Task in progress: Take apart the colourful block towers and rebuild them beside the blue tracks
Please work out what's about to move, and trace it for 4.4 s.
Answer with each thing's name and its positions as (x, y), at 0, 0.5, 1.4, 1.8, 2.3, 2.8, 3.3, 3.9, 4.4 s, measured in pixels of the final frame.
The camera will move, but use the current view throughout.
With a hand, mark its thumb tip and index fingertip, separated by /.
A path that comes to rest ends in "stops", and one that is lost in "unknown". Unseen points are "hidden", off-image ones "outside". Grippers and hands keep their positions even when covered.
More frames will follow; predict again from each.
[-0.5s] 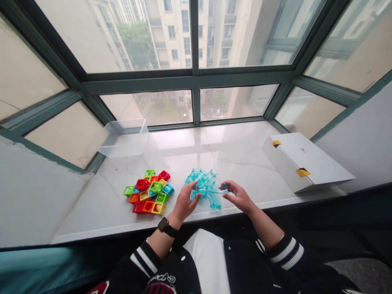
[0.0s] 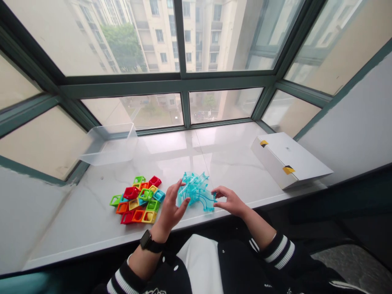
wavy translucent blue track: (201, 193) (238, 165) stops
left hand: (187, 198)/(182, 181) (181, 209)/(178, 197) (180, 208)/(177, 195) (180, 208)/(177, 195) (181, 208)/(177, 195) (181, 208)/(178, 195) (182, 208)/(178, 196) (184, 209)/(178, 196) (189, 214)/(180, 196)
right hand: (213, 205)/(212, 194) (240, 177)/(244, 174) (240, 175)/(245, 171) (240, 175)/(245, 172) (240, 175)/(246, 172) (234, 177)/(237, 172) (200, 191)/(191, 182) (198, 192)/(195, 185) (198, 187)/(200, 180)

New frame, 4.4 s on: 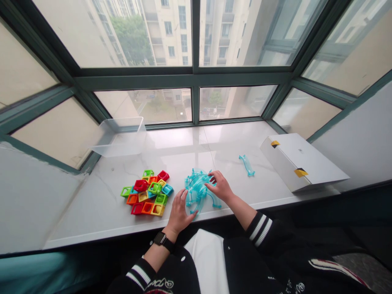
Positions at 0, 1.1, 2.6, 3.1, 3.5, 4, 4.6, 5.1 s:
curved translucent blue track: (196, 204) (200, 192) (235, 167) stops
left hand: (195, 209)/(187, 191) (198, 195)/(190, 181) (187, 203)/(187, 192) (186, 203)/(186, 192) (185, 202)/(186, 192) (185, 202)/(186, 192) (187, 202)/(187, 193) (189, 203)/(189, 193)
right hand: (206, 184)/(208, 177) (208, 192)/(212, 182) (236, 176)/(234, 176) (235, 176)/(231, 174) (235, 176)/(232, 174) (236, 176)/(232, 174) (236, 180)/(232, 177) (212, 185)/(209, 181)

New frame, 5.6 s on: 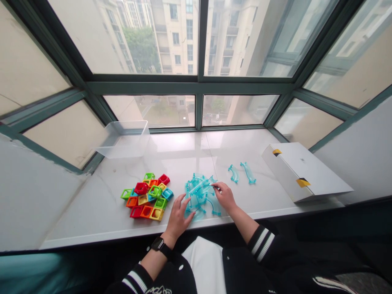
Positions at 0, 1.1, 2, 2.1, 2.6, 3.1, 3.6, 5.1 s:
curved translucent blue track: hidden (202, 203) (197, 205) (197, 206) (200, 203) (200, 202) (197, 192) (219, 177)
left hand: (192, 210)/(191, 199) (191, 212)/(195, 201) (190, 210)/(195, 201) (189, 210)/(195, 201) (189, 209)/(193, 200) (192, 207)/(193, 202) (195, 196)/(196, 192) (216, 197)/(216, 186)
right hand: (215, 188)/(210, 187) (209, 197)/(205, 197) (204, 201)/(201, 200) (204, 202)/(202, 201) (210, 199)/(208, 199) (211, 198)/(208, 192) (205, 203)/(203, 192) (222, 192)/(219, 190)

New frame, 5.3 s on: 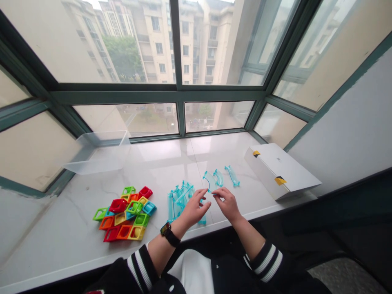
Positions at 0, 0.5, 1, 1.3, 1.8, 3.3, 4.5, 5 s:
curved translucent blue track: (209, 181) (219, 176) stops
wavy translucent blue track: hidden hidden hidden hidden hidden (186, 208) (204, 195) (200, 194)
left hand: (209, 202)/(209, 189) (220, 189)/(218, 181) (221, 189)/(217, 179) (221, 190)/(217, 180) (221, 190)/(216, 180) (174, 228)/(176, 214) (176, 231)/(179, 214) (178, 224)/(179, 213)
right hand: (215, 195)/(211, 194) (224, 186)/(220, 186) (223, 185)/(219, 184) (222, 185)/(219, 184) (222, 186)/(218, 184) (195, 212)/(190, 211) (208, 195)/(209, 195) (205, 195)/(207, 195)

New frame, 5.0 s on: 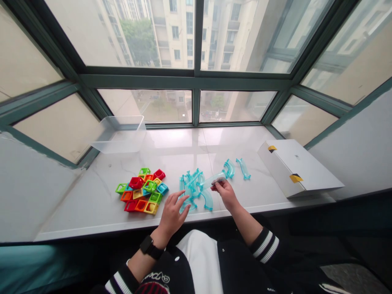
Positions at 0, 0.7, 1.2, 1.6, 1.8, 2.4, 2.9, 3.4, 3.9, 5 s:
wavy translucent blue track: (209, 181) (200, 189) (196, 189) (201, 195) (202, 195) (213, 183) (247, 162) (243, 164) stops
left hand: (187, 205)/(189, 196) (192, 199)/(190, 190) (184, 196)/(185, 188) (186, 198)/(191, 196) (188, 199)/(194, 199) (183, 197)/(181, 183) (183, 199)/(183, 187) (183, 201)/(184, 189) stops
right hand: (215, 182)/(216, 183) (208, 186)/(206, 189) (210, 185)/(206, 189) (213, 205)/(210, 195) (217, 211)/(209, 200) (225, 199)/(221, 190) (247, 173)/(252, 171) (243, 171)/(248, 170) stops

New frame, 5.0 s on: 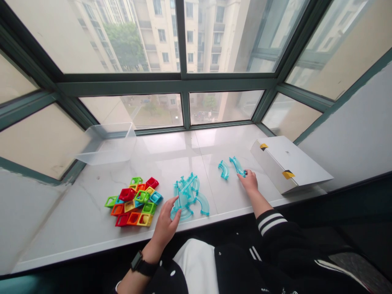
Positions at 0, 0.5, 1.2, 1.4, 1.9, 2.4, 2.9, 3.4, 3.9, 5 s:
curved translucent blue track: (204, 205) (204, 205) (204, 205) (204, 205) (204, 205) (204, 205) (202, 204) (205, 201) (204, 198) (193, 201)
left hand: (179, 210)/(178, 198) (179, 210)/(179, 198) (179, 210)/(179, 199) (178, 211)/(177, 200) (178, 215)/(179, 204) (178, 216)/(179, 205) (175, 216)/(180, 206) (174, 217)/(179, 204) (174, 216)/(178, 204) (185, 209)/(185, 198)
right hand: (238, 174)/(243, 171) (238, 175)/(243, 172) (240, 187)/(242, 182) (232, 189)/(231, 187) (215, 207)/(211, 196) (210, 208)/(204, 200) (208, 212)/(202, 201) (214, 206)/(205, 197) (214, 202)/(207, 198) (203, 206)/(199, 194)

